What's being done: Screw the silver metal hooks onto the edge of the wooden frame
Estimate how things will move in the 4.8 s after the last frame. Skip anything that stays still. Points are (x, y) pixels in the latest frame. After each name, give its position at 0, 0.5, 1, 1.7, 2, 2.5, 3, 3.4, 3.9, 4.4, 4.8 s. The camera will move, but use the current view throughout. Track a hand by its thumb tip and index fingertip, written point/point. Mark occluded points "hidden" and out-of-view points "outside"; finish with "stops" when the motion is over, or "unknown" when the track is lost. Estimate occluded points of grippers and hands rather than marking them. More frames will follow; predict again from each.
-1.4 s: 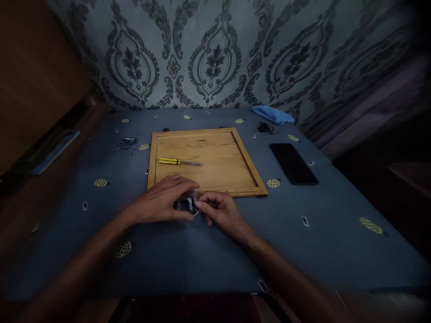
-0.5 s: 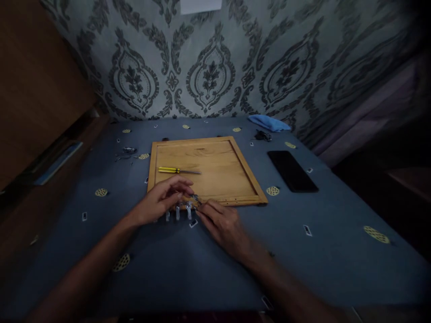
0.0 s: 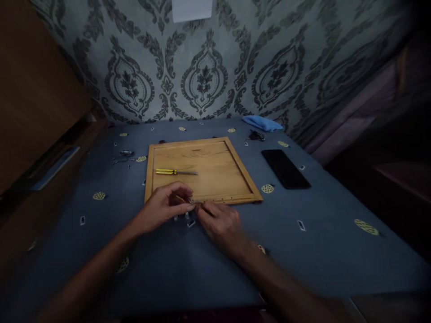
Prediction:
left hand: (195, 207)/(192, 196) (190, 204)/(189, 187) (190, 202)/(191, 188) (191, 201)/(191, 195) (190, 193)/(186, 199) (189, 193)/(185, 198) (184, 190)/(188, 190) (183, 196)/(189, 194) (192, 223)/(195, 193) (194, 217)/(197, 193) (193, 217)/(196, 192)
right hand: (198, 207)/(198, 217) (202, 204)/(201, 197) (206, 201)/(201, 201) (196, 204)/(198, 206) (198, 203)/(195, 199) (193, 211)/(194, 215) (197, 207)/(203, 215) (192, 215)/(197, 221) (192, 214)/(196, 222) (192, 213)/(196, 225) (205, 216)/(193, 207)

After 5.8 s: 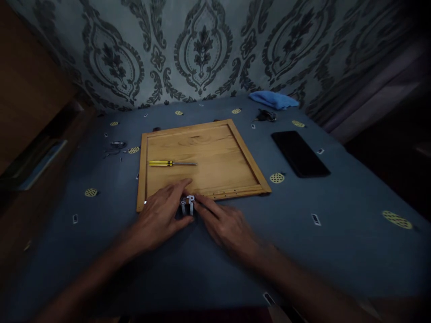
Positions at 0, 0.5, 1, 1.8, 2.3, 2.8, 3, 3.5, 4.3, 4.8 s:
right hand: (205, 214)/(188, 204) (207, 213)/(192, 203) (206, 213)/(193, 203) (207, 213)/(193, 205) (207, 213)/(192, 204) (207, 212)/(192, 205) (207, 213)/(192, 205) (213, 211)/(197, 201) stops

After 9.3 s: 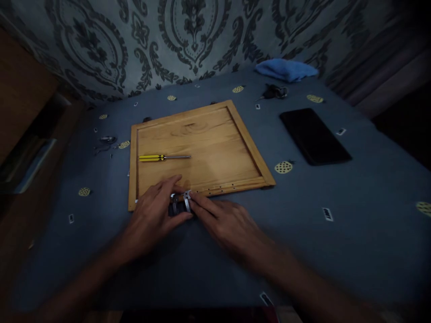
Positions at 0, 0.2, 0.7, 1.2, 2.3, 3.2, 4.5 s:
left hand: (186, 211)/(183, 178) (186, 211)/(183, 177) (185, 211)/(183, 178) (168, 193)/(177, 171) (186, 211)/(185, 175) stops

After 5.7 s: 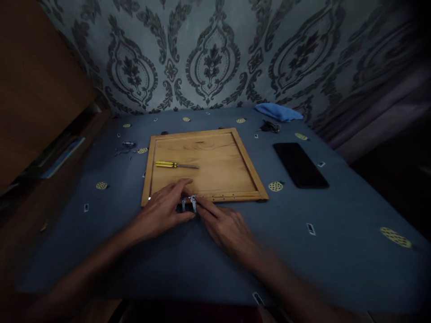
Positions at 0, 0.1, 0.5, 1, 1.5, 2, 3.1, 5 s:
left hand: (191, 213)/(194, 183) (191, 212)/(194, 183) (194, 212)/(196, 184) (193, 212)/(196, 185) (193, 211)/(195, 184) (194, 213)/(196, 184) (124, 157)/(129, 155) (129, 169)/(130, 170)
right hand: (207, 216)/(192, 208) (206, 216)/(191, 207) (205, 215)/(191, 207) (204, 215)/(191, 208) (204, 214)/(192, 206) (204, 214)/(190, 206) (212, 208)/(196, 204) (206, 213)/(191, 206)

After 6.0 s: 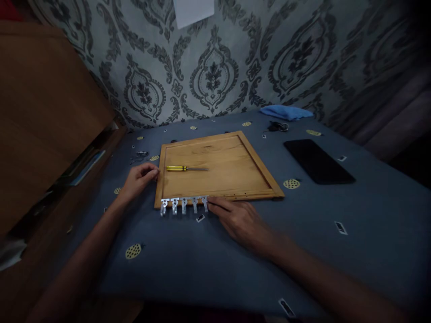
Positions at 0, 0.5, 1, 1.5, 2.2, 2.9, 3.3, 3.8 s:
small screw: (159, 170) (186, 184) (186, 184) (197, 192) (205, 195) (206, 198) hidden hidden
left hand: (158, 171)/(158, 174) (184, 185)/(185, 187) (185, 185)/(186, 184) (198, 190)/(201, 185) (205, 194)/(211, 188) (206, 198)/(205, 189) (209, 215)/(209, 189) (208, 215)/(206, 188)

